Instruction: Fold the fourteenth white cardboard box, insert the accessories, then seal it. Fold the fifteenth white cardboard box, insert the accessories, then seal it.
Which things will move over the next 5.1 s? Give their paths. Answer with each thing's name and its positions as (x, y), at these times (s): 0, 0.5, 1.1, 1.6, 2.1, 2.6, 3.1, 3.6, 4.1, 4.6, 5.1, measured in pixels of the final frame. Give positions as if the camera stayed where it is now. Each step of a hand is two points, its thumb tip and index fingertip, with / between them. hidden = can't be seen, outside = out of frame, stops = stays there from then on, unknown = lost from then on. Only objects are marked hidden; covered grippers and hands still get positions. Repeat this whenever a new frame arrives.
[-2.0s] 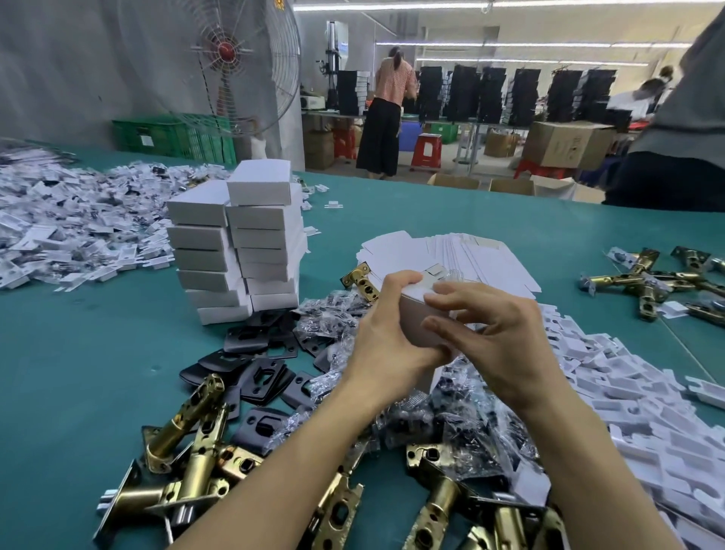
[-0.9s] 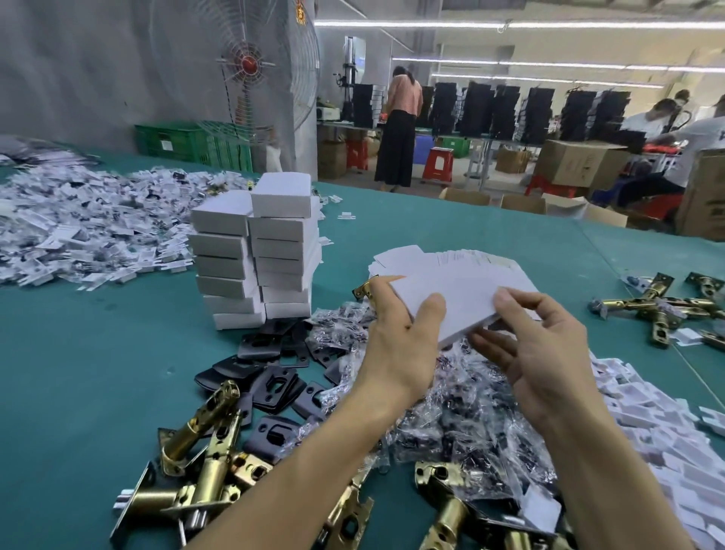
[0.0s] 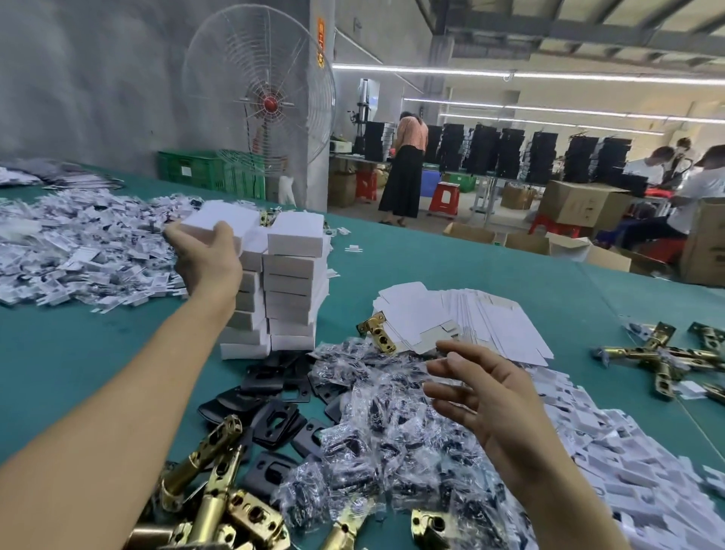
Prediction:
white cardboard box: (219, 221) (246, 223) (241, 227) stops
white cardboard box: (411, 312) (411, 312) (411, 312) (426, 311) (458, 345) (456, 374) (458, 386) (447, 346) (450, 346) (439, 366) (445, 367)
left hand: (215, 225)/(194, 229) (241, 212)/(210, 212) (403, 306)/(402, 307) (431, 339)/(418, 335) (467, 362)/(459, 372) (466, 443)/(453, 298) (471, 448)/(463, 332) (472, 381)/(436, 293) (448, 361)/(429, 328) (451, 376)/(431, 293) (451, 372)/(426, 299)
right hand: (449, 358)/(435, 348) (444, 363)/(431, 354) (440, 386)/(430, 382) (432, 389)/(423, 387) (489, 338)/(476, 359) (480, 372)/(465, 355) (457, 397)/(476, 378) (465, 338)/(466, 327) (431, 355)/(415, 362) (456, 336)/(455, 340) (446, 331)/(439, 341)

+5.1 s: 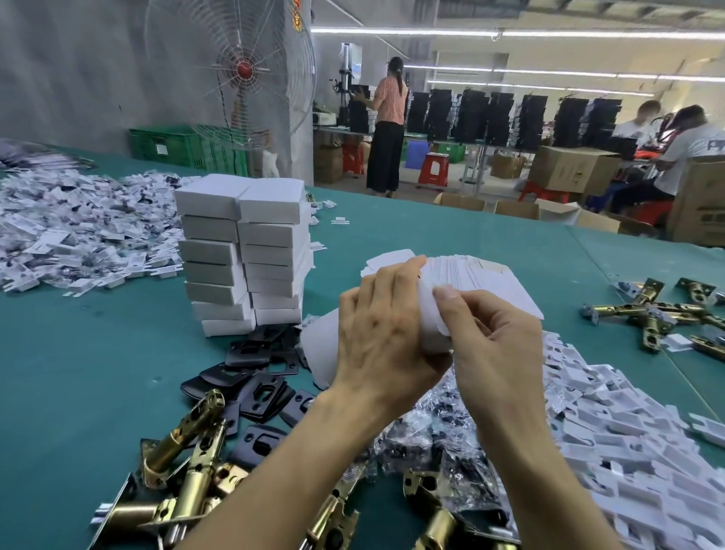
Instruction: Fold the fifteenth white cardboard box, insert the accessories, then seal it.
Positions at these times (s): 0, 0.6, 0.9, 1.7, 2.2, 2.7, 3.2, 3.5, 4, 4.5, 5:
white cardboard box: (428, 318) (413, 328) (421, 327) (416, 332) (459, 311) (416, 275) (397, 266) (409, 275) (395, 274) (417, 312) (412, 305)
brass door latch: (423, 483) (423, 483) (423, 483) (423, 483) (423, 483) (423, 483) (423, 483) (418, 483) (457, 407) (498, 319) (515, 295)
left hand: (440, 334)/(412, 260) (454, 332)/(417, 264) (470, 341)/(434, 272) (462, 337)/(433, 258) (440, 271)/(416, 217) (456, 330)/(409, 246) (437, 307)/(375, 236) (435, 321)/(381, 252) (420, 317)/(369, 255) (431, 368)/(403, 291) (422, 360)/(392, 284)
right hand: (433, 290)/(426, 300) (405, 315)/(403, 311) (443, 305)/(435, 306) (445, 301)/(446, 265) (506, 297)/(507, 290) (427, 330)/(411, 358) (454, 477)/(413, 461) (423, 489)/(403, 456) (441, 375)/(437, 312) (520, 305)/(524, 269) (560, 288)/(573, 256)

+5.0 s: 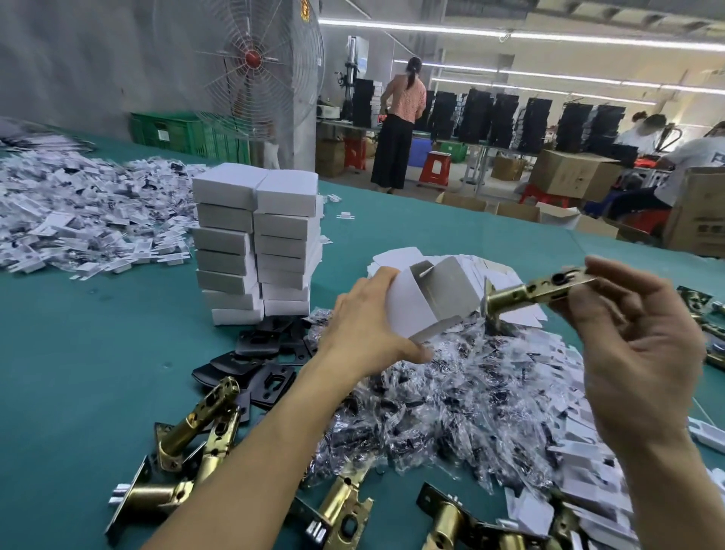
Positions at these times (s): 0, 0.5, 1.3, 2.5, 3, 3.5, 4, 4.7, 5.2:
white cardboard box: (425, 302) (437, 316) (452, 316) (405, 268) (432, 294) (416, 287) (408, 295) (340, 230) (347, 223)
brass door latch: (532, 295) (489, 304) (482, 326) hidden hidden hidden hidden hidden hidden
left hand: (433, 356)/(405, 280) (460, 376)/(438, 287) (476, 375)/(458, 289) (469, 310)/(402, 259) (492, 330)/(418, 272) (475, 320)/(415, 284) (444, 321)/(399, 293) (393, 253)/(320, 231) (386, 255)/(333, 214)
right hand: (579, 290)/(593, 259) (506, 309)/(519, 275) (502, 319)/(471, 311) (551, 396)/(557, 380) (459, 261)/(461, 244) (447, 253)/(422, 261) (434, 299)/(425, 303) (349, 360)/(348, 367) (276, 389)/(269, 352)

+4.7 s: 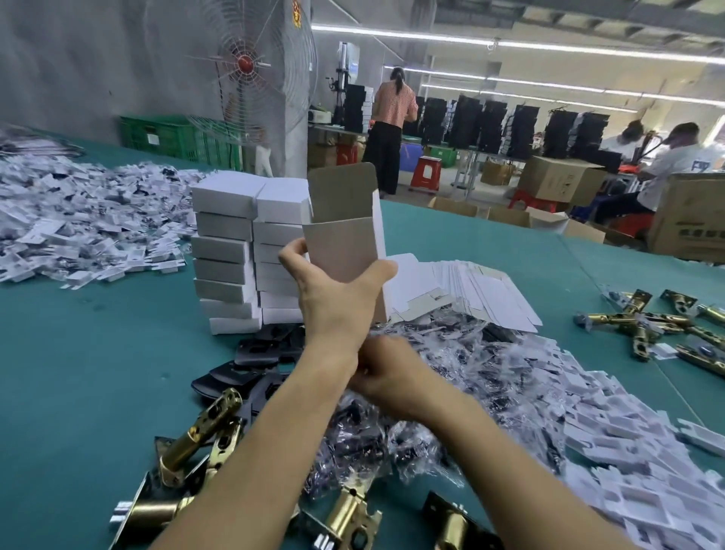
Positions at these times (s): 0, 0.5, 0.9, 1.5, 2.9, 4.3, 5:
white cardboard box: (343, 240) (350, 233) (351, 227) (435, 291) (412, 283) (468, 332) (441, 299)
left hand: (396, 263)/(322, 240) (390, 264)/(336, 224) (399, 259)/(336, 217) (456, 330)/(407, 270) (459, 320)/(393, 258) (491, 376)/(473, 304) (490, 335)/(424, 281)
right hand: (351, 369)/(351, 375) (278, 399)/(269, 361) (324, 353)/(327, 362) (574, 272)/(590, 250) (443, 463)/(439, 412) (494, 315)/(474, 297) (470, 320)/(483, 273)

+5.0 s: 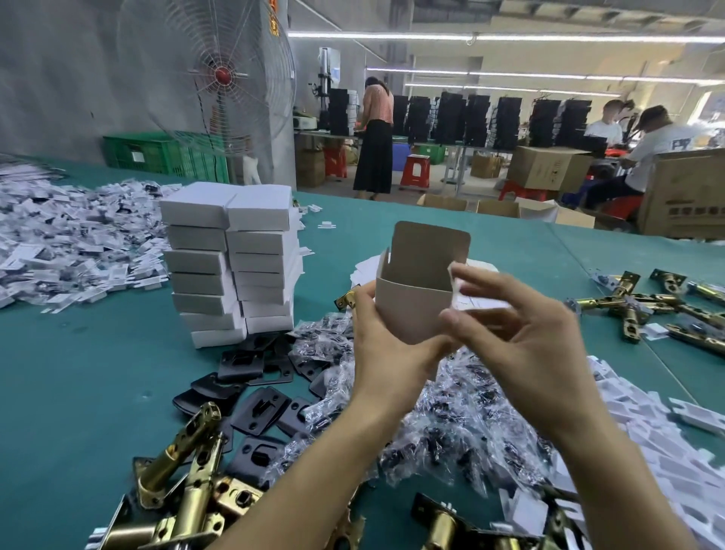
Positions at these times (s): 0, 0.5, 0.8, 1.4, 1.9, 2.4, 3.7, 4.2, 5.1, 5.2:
white cardboard box: (416, 295) (447, 366) (446, 374) (448, 375) (449, 381) (450, 380) (445, 379) (412, 305) (369, 258) (327, 209)
left hand: (467, 328)/(399, 279) (442, 332)/(424, 282) (450, 351)/(434, 325) (447, 349)/(458, 339) (446, 353)/(469, 338) (443, 334)/(431, 324) (444, 349)/(429, 320) (390, 282)/(371, 256) (352, 255)/(338, 256) (312, 210)/(290, 210)
right hand: (443, 314)/(452, 265) (461, 348)/(448, 325) (461, 357)/(465, 328) (481, 327)/(473, 322) (468, 338)/(462, 329) (463, 335)/(462, 326) (464, 360)/(456, 333) (436, 317)/(455, 277) (444, 323)/(448, 299) (435, 331)/(438, 305)

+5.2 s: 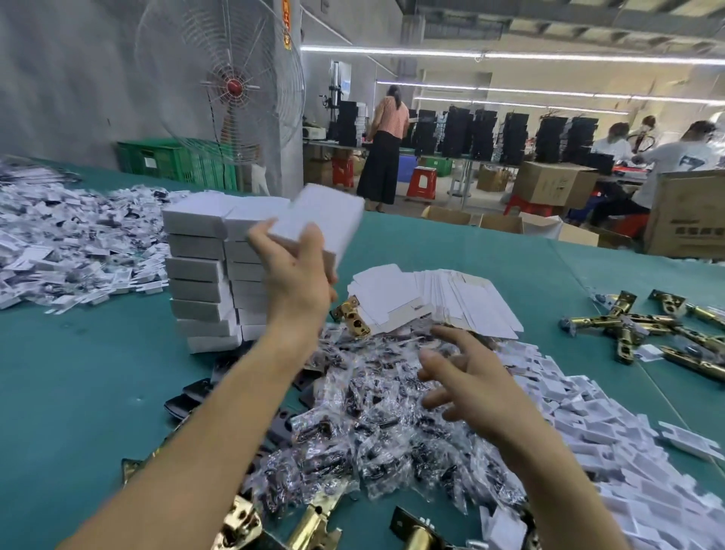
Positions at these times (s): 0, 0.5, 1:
white cardboard box: (319, 223) (258, 200) (256, 199)
left hand: (305, 224)/(284, 224) (246, 172)/(220, 197) (280, 200)/(217, 182)
right hand: (421, 346)/(426, 320) (409, 357)/(405, 346) (410, 359)/(401, 350)

